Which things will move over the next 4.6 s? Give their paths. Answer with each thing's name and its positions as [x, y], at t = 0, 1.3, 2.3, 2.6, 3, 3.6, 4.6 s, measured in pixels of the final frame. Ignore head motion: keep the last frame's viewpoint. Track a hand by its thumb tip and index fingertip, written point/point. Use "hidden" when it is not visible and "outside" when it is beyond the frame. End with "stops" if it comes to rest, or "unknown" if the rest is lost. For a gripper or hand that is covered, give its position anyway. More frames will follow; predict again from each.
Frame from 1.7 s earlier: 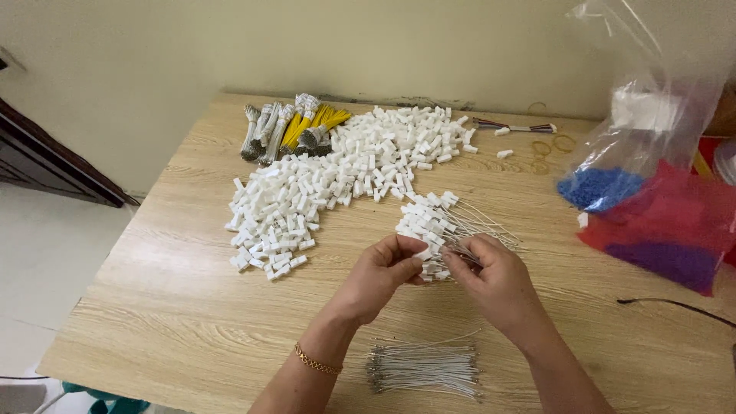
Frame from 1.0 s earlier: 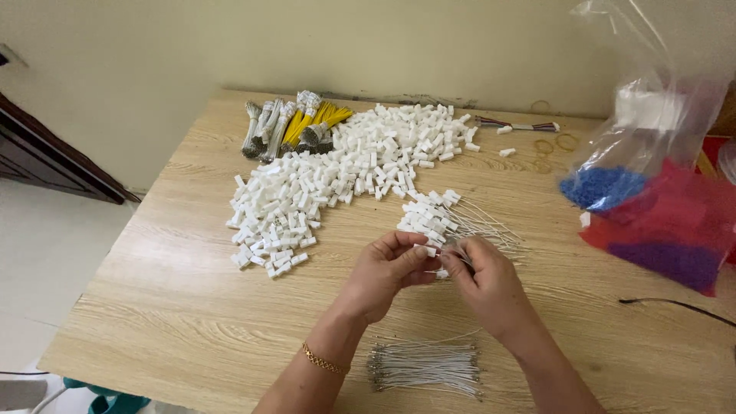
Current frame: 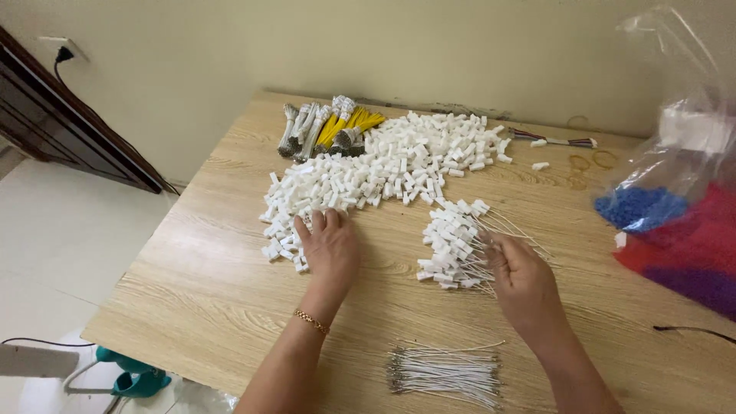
small bunch of thin white wires: [488, 245] [483, 266] [484, 266] [482, 265] [482, 264] [480, 249] [496, 262]
left hand: [339, 234]/[338, 219] [422, 235]/[424, 226] [438, 243]/[447, 243] [442, 246]/[448, 245] [444, 247]/[449, 247] [388, 225]/[376, 208] [445, 244]/[449, 233]
right hand: [487, 249]/[485, 236] [466, 271]/[465, 270] [471, 272]/[476, 262] [468, 270]/[470, 257] [470, 268]/[476, 259] [474, 254]/[472, 248] [475, 266]/[473, 262]

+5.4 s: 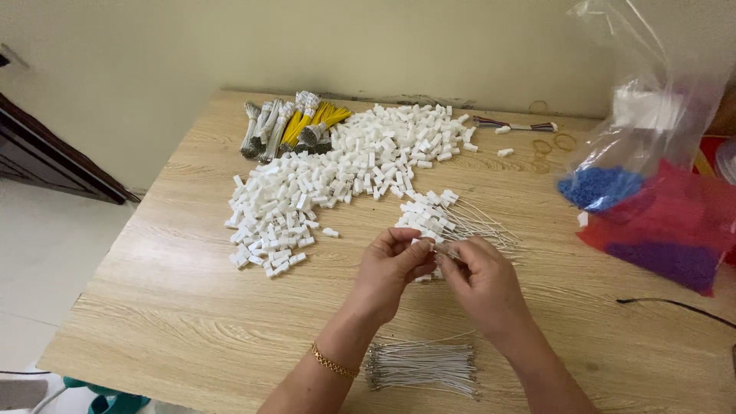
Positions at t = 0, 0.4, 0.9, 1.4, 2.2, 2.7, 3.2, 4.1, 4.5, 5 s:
white plastic connector: [330, 232] [330, 232] hidden hidden hidden [425, 248] [434, 252] hidden hidden hidden
left hand: [421, 243]/[419, 237] [424, 243]/[420, 236] [361, 237]/[354, 218] [366, 232]/[366, 229] [429, 252]/[433, 251] [418, 250]/[423, 242] [419, 252]/[424, 247] [386, 235]/[384, 223] [311, 228]/[312, 227] [387, 230]/[392, 227]
right hand: [442, 261]/[448, 254] [440, 258]/[445, 251] [453, 248]/[448, 247] [449, 254]/[447, 257] [445, 257]/[444, 255] [445, 258]/[448, 263] [443, 257]/[446, 255] [448, 253]/[444, 249] [452, 249]/[452, 253] [443, 258]/[439, 254]

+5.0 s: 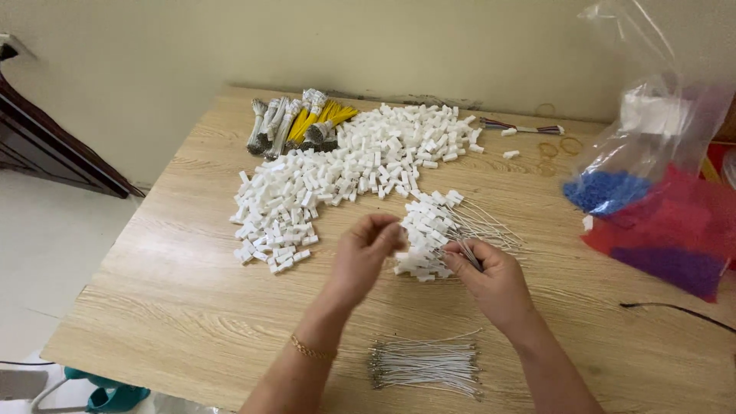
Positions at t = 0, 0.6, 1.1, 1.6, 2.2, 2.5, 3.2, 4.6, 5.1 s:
small bunch of thin white wires: [467, 252] [468, 257] [463, 250] [457, 252] [467, 248] [464, 257] [466, 262] [453, 264] [468, 244]
white plastic connector: [403, 230] [431, 243] [435, 244] [436, 246] hidden hidden hidden hidden hidden
white plastic connector: [309, 239] [309, 239] [309, 239] [309, 239] [369, 247] [402, 252] [426, 254] [426, 270] hidden
white plastic connector: [301, 255] [301, 255] [301, 255] [301, 255] [301, 255] [301, 255] [301, 255] [301, 255] [356, 252]
left hand: [394, 228]/[398, 226] [418, 237]/[425, 235] [420, 238]/[424, 237] [421, 244]/[422, 240] [319, 246]/[324, 241] [399, 258]/[401, 245] [427, 263]/[431, 249] [426, 272]/[428, 260] [301, 253]/[299, 249]
right hand: [449, 258]/[445, 253] [450, 256]/[450, 253] [449, 253]/[453, 252] [447, 254]/[451, 258] [459, 253]/[460, 254] [449, 262]/[449, 261] [448, 267]/[448, 262] [445, 269]/[444, 267] [462, 252]/[459, 230]

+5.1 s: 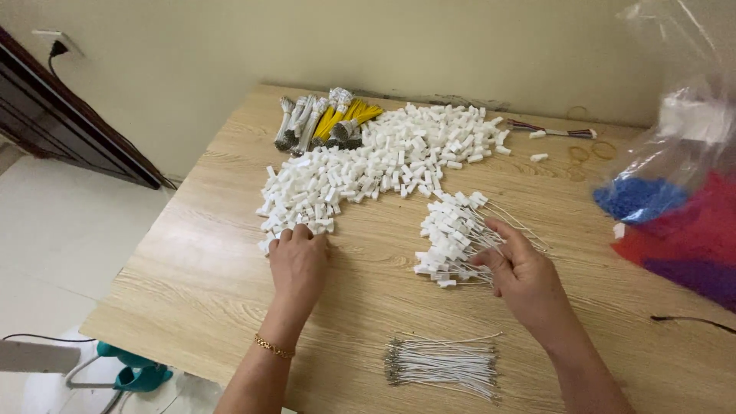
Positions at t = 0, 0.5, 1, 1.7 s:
small bunch of thin white wires: [492, 245] [490, 255] stops
white plastic connector: [378, 249] [443, 247] [460, 249] [463, 254]
left hand: [324, 246]/[322, 243] [440, 250]/[447, 242] [447, 251]/[454, 245] [450, 255]/[458, 252]
right hand: [486, 253]/[483, 231] [484, 256]/[474, 251] [475, 263]/[472, 253] [470, 262]/[474, 258]

